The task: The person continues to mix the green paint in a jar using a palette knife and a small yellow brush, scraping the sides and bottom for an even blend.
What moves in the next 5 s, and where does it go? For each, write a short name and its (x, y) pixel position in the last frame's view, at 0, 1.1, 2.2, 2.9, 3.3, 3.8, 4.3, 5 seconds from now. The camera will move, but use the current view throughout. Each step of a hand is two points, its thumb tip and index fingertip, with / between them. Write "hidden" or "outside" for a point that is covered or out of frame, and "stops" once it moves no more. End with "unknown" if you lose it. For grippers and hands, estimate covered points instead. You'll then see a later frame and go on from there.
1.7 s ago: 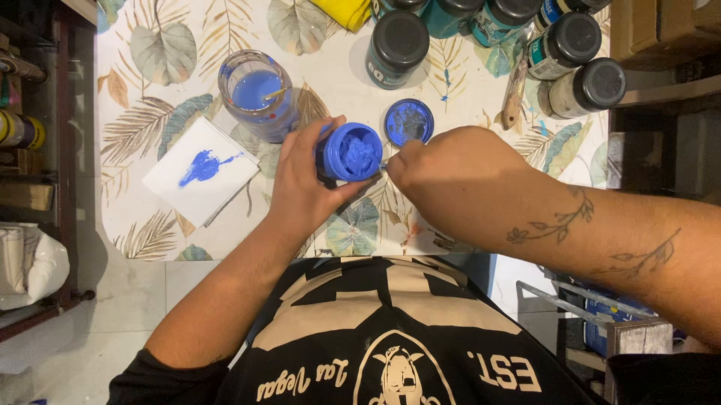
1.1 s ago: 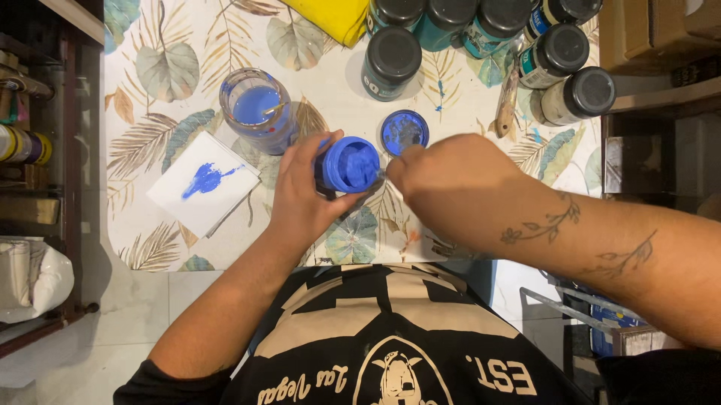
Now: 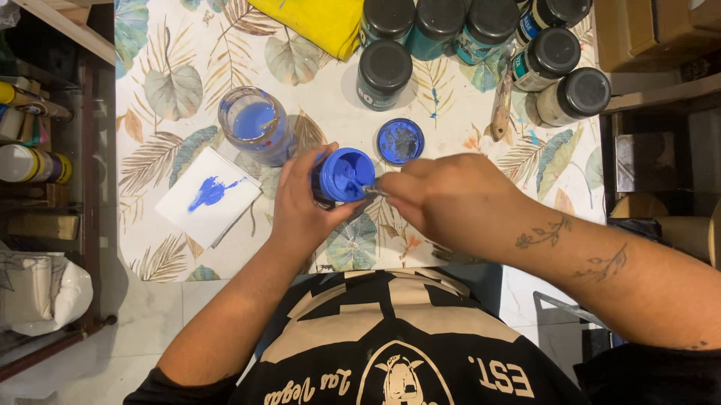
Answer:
open jar of blue paint: (344, 177) (352, 185) (352, 186) (354, 184) (354, 186) (354, 186) (359, 191) (354, 187)
palette knife: (374, 190) (381, 207) (377, 202) (388, 178) (380, 205) (377, 198) (389, 190) (398, 194)
left hand: (365, 199)/(322, 151) (371, 210)/(335, 157) (376, 210)/(335, 158) (374, 208)/(336, 155) (372, 212)/(337, 156) (374, 213)/(340, 159) (378, 215)/(348, 164) (371, 211)/(340, 159)
right hand: (392, 200)/(391, 190) (387, 204)/(385, 216) (379, 204)/(385, 213) (389, 185)/(393, 190) (386, 211)/(391, 216) (380, 214)/(379, 214) (392, 198)/(393, 207) (398, 198)/(407, 208)

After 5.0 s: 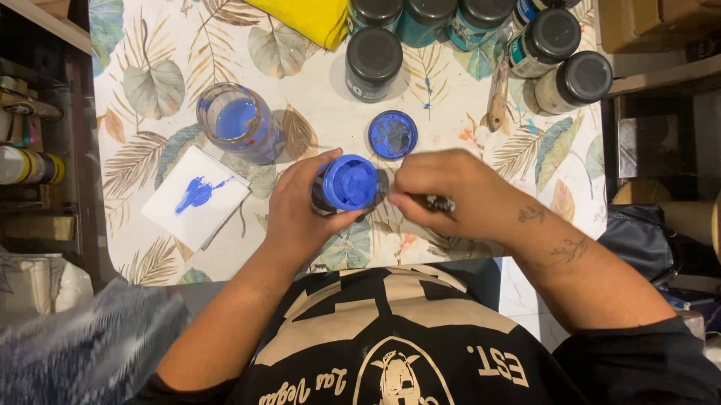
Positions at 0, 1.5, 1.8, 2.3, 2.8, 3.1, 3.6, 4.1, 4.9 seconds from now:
palette knife: (389, 192) (386, 203) (391, 188) (392, 197) (385, 190) (386, 173) (386, 199) (383, 190) (397, 168)
left hand: (365, 208)/(329, 157) (366, 209)/(331, 157) (364, 208)/(330, 157) (364, 208)/(327, 158) (359, 201)/(321, 155) (355, 199)/(329, 152) (367, 199)/(345, 145) stops
right hand: (389, 197)/(399, 207) (393, 205)/(413, 218) (395, 191)/(409, 201) (396, 197)/(403, 210) (397, 204)/(399, 201) (398, 185)/(393, 175) (435, 216)/(439, 221) (414, 194)/(430, 191) (422, 182)/(440, 169)

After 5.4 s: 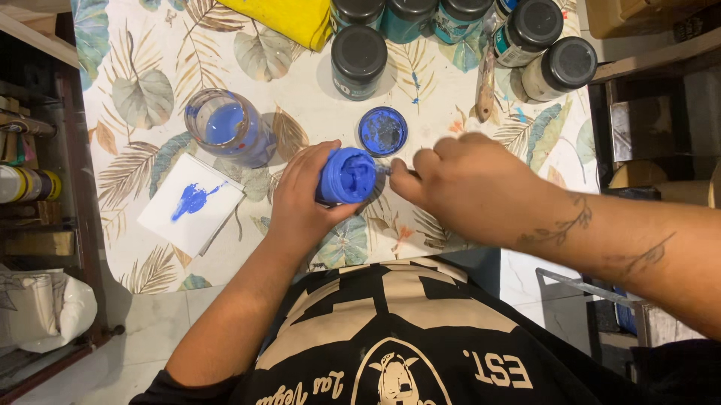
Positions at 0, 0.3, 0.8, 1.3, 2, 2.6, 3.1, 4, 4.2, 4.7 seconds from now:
open jar of blue paint: (347, 177) (349, 177) (348, 176) (344, 177) (341, 176) (341, 176) (341, 174) (341, 175) (340, 176) (333, 171)
palette knife: (384, 169) (375, 173) (384, 192) (369, 195) (369, 192) (372, 158) (386, 167) (383, 176) (381, 191) (374, 166)
left hand: (365, 198)/(339, 149) (365, 201)/(338, 147) (365, 186)/(335, 152) (365, 193)/(330, 152) (363, 195)/(328, 149) (359, 194)/(329, 145) (361, 188)/(325, 148) (360, 182)/(325, 150) (359, 183)/(325, 154) (348, 184)/(316, 145)
right hand: (443, 182)/(405, 168) (442, 177)/(417, 181) (402, 187)/(406, 203) (386, 203)/(390, 187) (388, 194)/(391, 188) (420, 153)/(397, 162) (408, 176)/(402, 167) (409, 187)/(411, 179) (399, 188)/(400, 199) (425, 175)/(391, 170)

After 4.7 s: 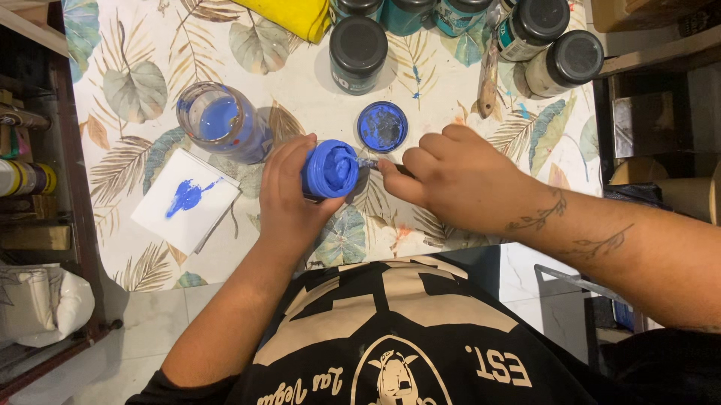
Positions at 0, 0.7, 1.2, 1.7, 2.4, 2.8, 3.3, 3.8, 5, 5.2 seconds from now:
palette knife: (372, 164) (370, 166) (373, 175) (375, 198) (373, 193) (372, 195) (370, 196) (378, 171) (376, 164) (371, 193)
left hand: (346, 182)/(312, 143) (344, 180)/(311, 146) (344, 182)/(308, 151) (352, 184)/(327, 155) (343, 182)/(314, 152) (344, 180)/(315, 148) (349, 179)/(323, 148) (346, 180)/(318, 146) stops
right hand: (424, 174)/(389, 168) (411, 173)/(393, 171) (399, 169)/(395, 187) (397, 197)/(395, 203) (393, 200)/(390, 194) (389, 211)/(411, 206) (387, 198)/(408, 202) (411, 188)/(418, 173) (398, 170)/(410, 161) (394, 196)/(404, 188)

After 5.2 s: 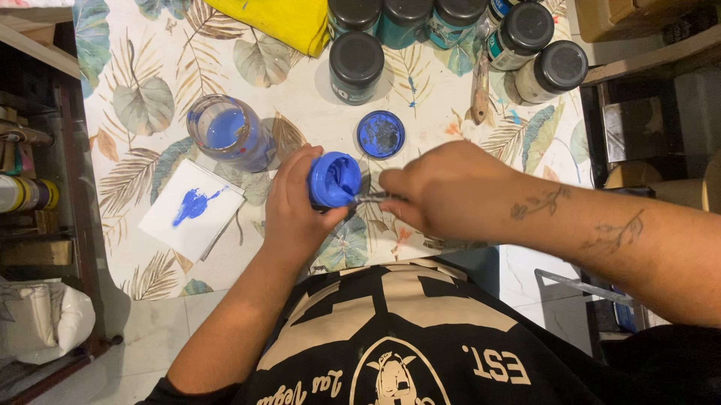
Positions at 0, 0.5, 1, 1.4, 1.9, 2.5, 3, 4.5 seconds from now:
open jar of blue paint: (333, 181) (336, 183) (334, 180) (333, 180) (337, 183) (340, 183) (347, 188) (325, 181)
palette knife: (372, 198) (368, 201) (372, 183) (361, 190) (376, 196) (383, 189) (386, 205) (413, 186)
left hand: (347, 187)/(316, 156) (349, 189)/(318, 158) (345, 189)/(316, 157) (349, 189)/(315, 158) (348, 189)/(319, 160) (350, 189)/(322, 160) (356, 192)/(338, 163) (349, 201)/(310, 154)
right hand: (393, 200)/(404, 192) (393, 208)/(406, 204) (406, 200)/(409, 191) (376, 194)/(395, 184) (395, 203)/(415, 199) (404, 195)/(424, 196) (408, 210)/(411, 225) (455, 201)/(429, 178)

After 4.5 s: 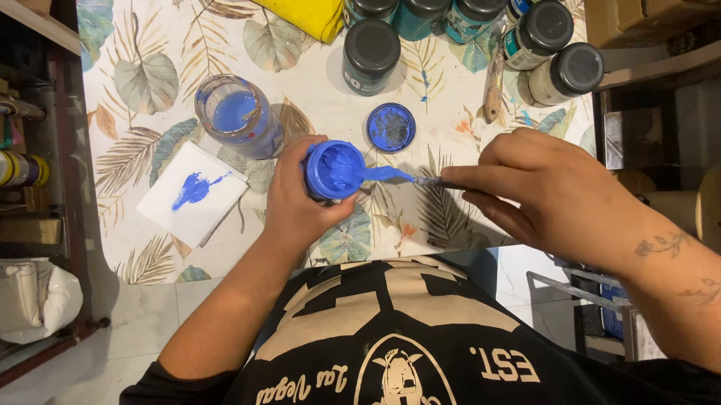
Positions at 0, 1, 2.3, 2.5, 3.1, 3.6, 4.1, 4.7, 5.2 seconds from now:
open jar of blue paint: (333, 171) (325, 190) (350, 180) (355, 180) (350, 179) (348, 176) stops
palette knife: (427, 181) (417, 165) (388, 180) (392, 188) (394, 187) (387, 190) (389, 166) (392, 177) (390, 187)
left hand: (356, 192)/(320, 143) (315, 224)/(325, 149) (360, 194)/(341, 150) (360, 194)/(349, 152) (356, 191)/(345, 148) (353, 193)/(338, 145) stops
right hand: (468, 199)/(444, 174) (454, 181)/(441, 162) (418, 190)/(414, 185) (421, 209)/(417, 199) (409, 198)/(410, 185) (417, 204)/(414, 197) (409, 171)/(404, 160) (411, 183)/(401, 176) (415, 192)/(411, 187)

